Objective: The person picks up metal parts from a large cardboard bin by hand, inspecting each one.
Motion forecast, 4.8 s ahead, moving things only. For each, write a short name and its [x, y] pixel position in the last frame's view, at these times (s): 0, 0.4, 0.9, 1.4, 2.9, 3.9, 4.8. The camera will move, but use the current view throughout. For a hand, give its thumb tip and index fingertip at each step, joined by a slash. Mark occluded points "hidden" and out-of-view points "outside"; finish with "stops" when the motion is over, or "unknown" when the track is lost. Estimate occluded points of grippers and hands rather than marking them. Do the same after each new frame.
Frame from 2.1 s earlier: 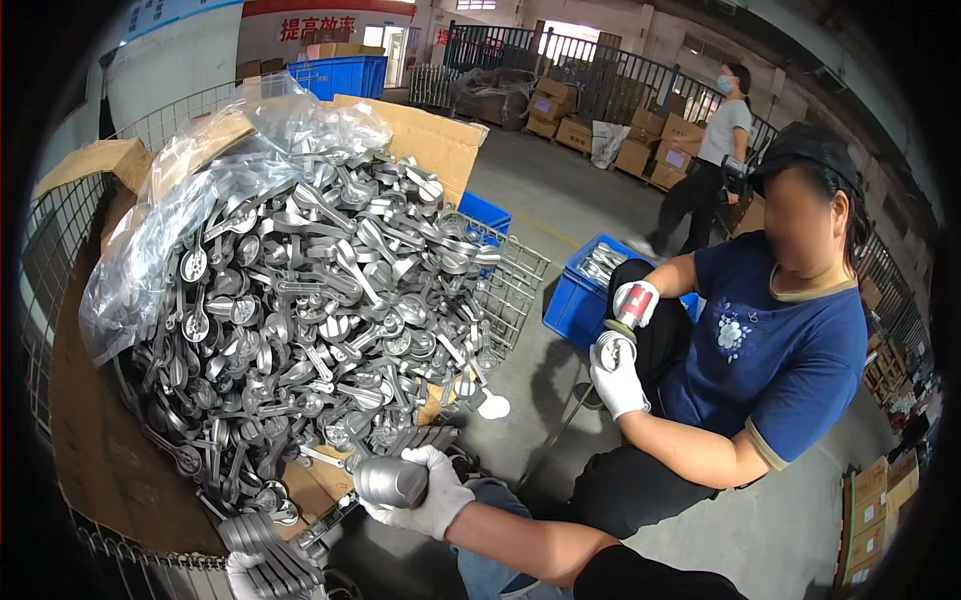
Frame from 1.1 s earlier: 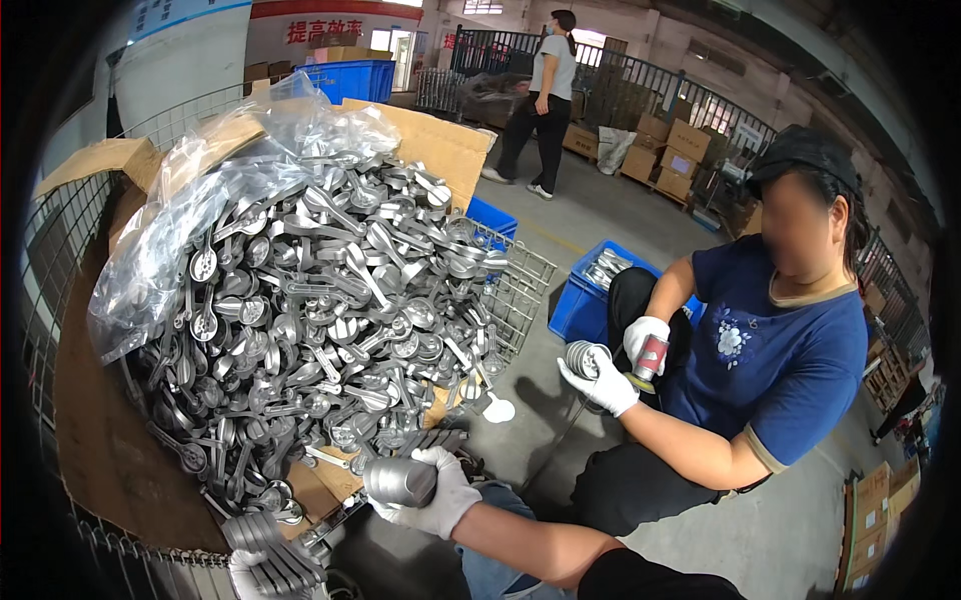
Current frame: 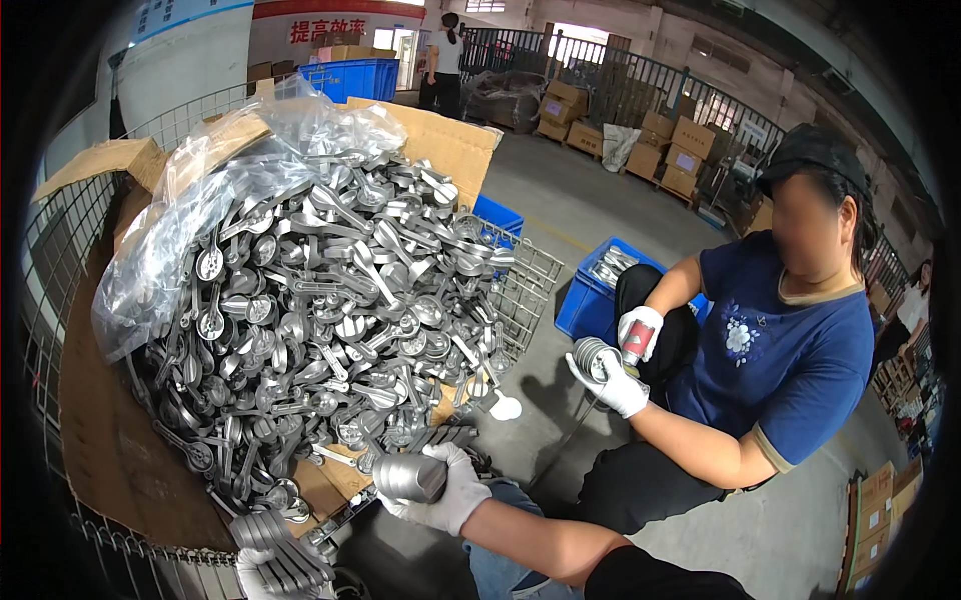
stack of silver metal parts: [411, 474] [430, 458] [422, 461] stops
left hand: [270, 554]/[260, 568] [271, 552]/[258, 568] [273, 548]/[272, 560] [266, 549]/[265, 554] [261, 551]/[269, 566] [279, 551]/[286, 566] [279, 553]/[286, 565]
right hand: [426, 448]/[403, 453] [448, 435]/[413, 437] [439, 440]/[408, 441] [436, 440]/[409, 442] [434, 444]/[403, 447] stops

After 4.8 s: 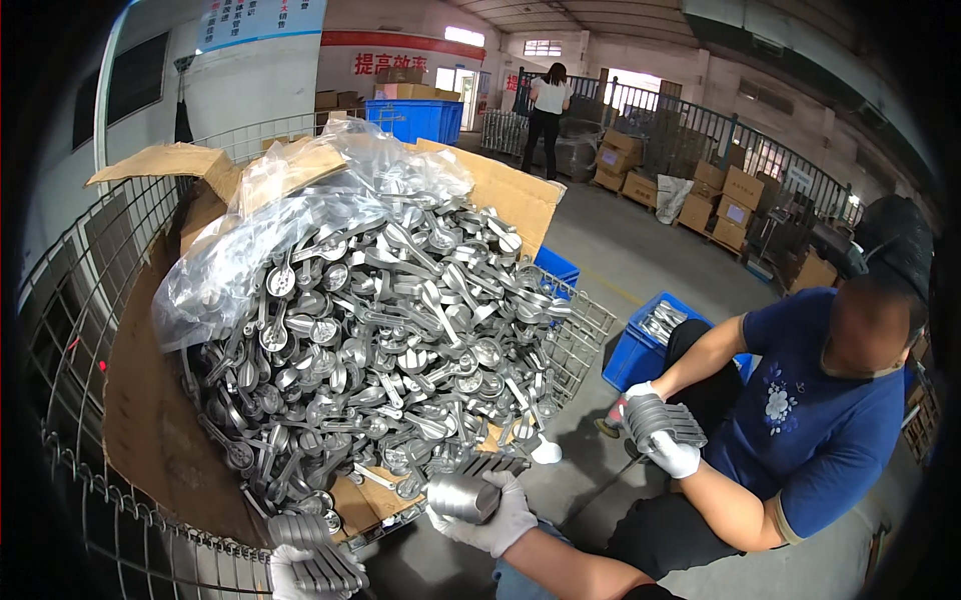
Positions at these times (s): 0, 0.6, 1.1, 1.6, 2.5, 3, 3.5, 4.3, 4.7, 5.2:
stack of silver metal parts: [466, 493] [464, 494] [461, 493] [463, 493] [466, 492] [471, 491] [475, 488] [493, 487] [491, 487] [502, 483]

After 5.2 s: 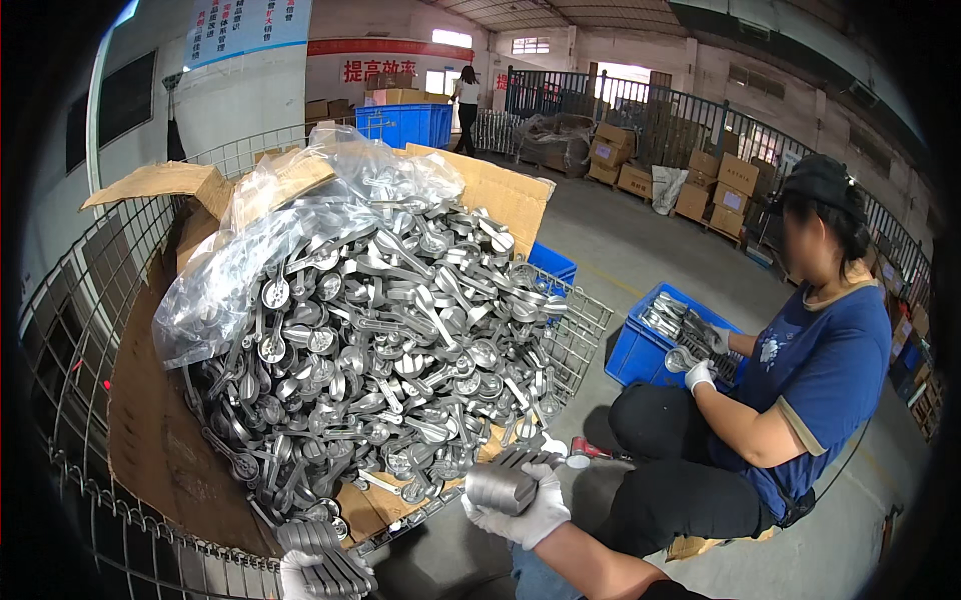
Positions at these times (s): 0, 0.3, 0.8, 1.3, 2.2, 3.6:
stack of silver metal parts: [503, 483] [507, 482] [510, 480] [511, 480] [567, 493] [492, 459]
left hand: [313, 554]/[325, 575] [321, 554]/[307, 570] [312, 553]/[325, 573] [317, 557]/[325, 573] [330, 554]/[333, 571] [337, 543]/[320, 556]
right hand: [529, 468]/[488, 470] [533, 467]/[494, 469] [534, 466]/[497, 467] [535, 466]/[499, 466] [574, 500]/[545, 479] [488, 454]/[479, 452]

